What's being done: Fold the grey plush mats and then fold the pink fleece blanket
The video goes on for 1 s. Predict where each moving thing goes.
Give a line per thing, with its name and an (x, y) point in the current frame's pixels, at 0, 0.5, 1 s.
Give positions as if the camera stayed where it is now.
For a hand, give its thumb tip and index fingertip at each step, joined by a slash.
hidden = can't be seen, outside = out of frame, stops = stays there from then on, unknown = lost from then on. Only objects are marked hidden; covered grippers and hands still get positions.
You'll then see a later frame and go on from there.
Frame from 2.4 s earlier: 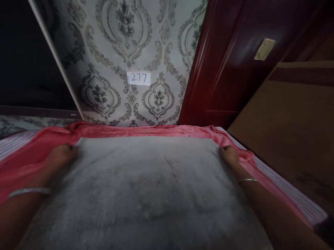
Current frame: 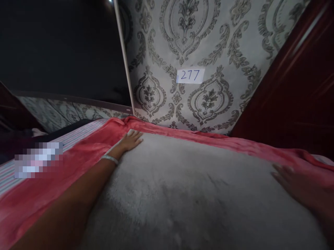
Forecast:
left hand: (143, 139)/(142, 133) (136, 136)/(135, 131) (159, 165)/(162, 153)

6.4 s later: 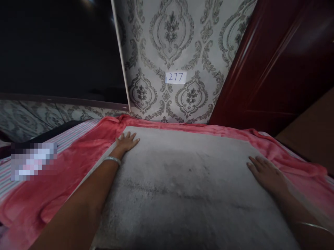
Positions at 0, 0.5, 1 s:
left hand: (139, 139)/(135, 134) (138, 134)/(135, 129) (138, 130)/(133, 126)
right hand: (248, 164)/(248, 158) (239, 151)/(239, 146) (243, 148)/(244, 145)

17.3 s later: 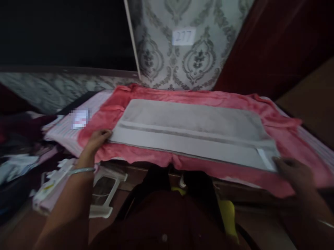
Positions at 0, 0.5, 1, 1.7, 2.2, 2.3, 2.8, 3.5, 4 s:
grey plush mat: (190, 130) (190, 131) (189, 131) (197, 119) stops
left hand: (113, 132)/(110, 134) (110, 136)/(107, 140) (109, 135)/(106, 140) (174, 134)/(176, 125) (173, 131)/(174, 122) (173, 130)/(174, 122) (172, 130)/(174, 122) (147, 122)/(144, 115) (145, 125)/(145, 118)

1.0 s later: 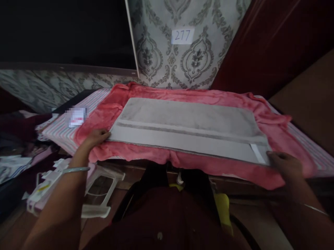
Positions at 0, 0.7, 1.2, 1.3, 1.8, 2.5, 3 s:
grey plush mat: (188, 127) (196, 115) stops
left hand: (108, 134)/(105, 138) (173, 132)/(174, 124) (171, 129)/(173, 121) (171, 128)/(173, 121) (170, 128)/(172, 121) (146, 120)/(143, 114) (144, 124)/(144, 116)
right hand: (270, 149)/(268, 152) (187, 136)/(187, 127) (235, 133)/(238, 126) (243, 133)/(246, 126) (229, 129)/(229, 122) (234, 130)/(235, 123) (231, 130)/(232, 125)

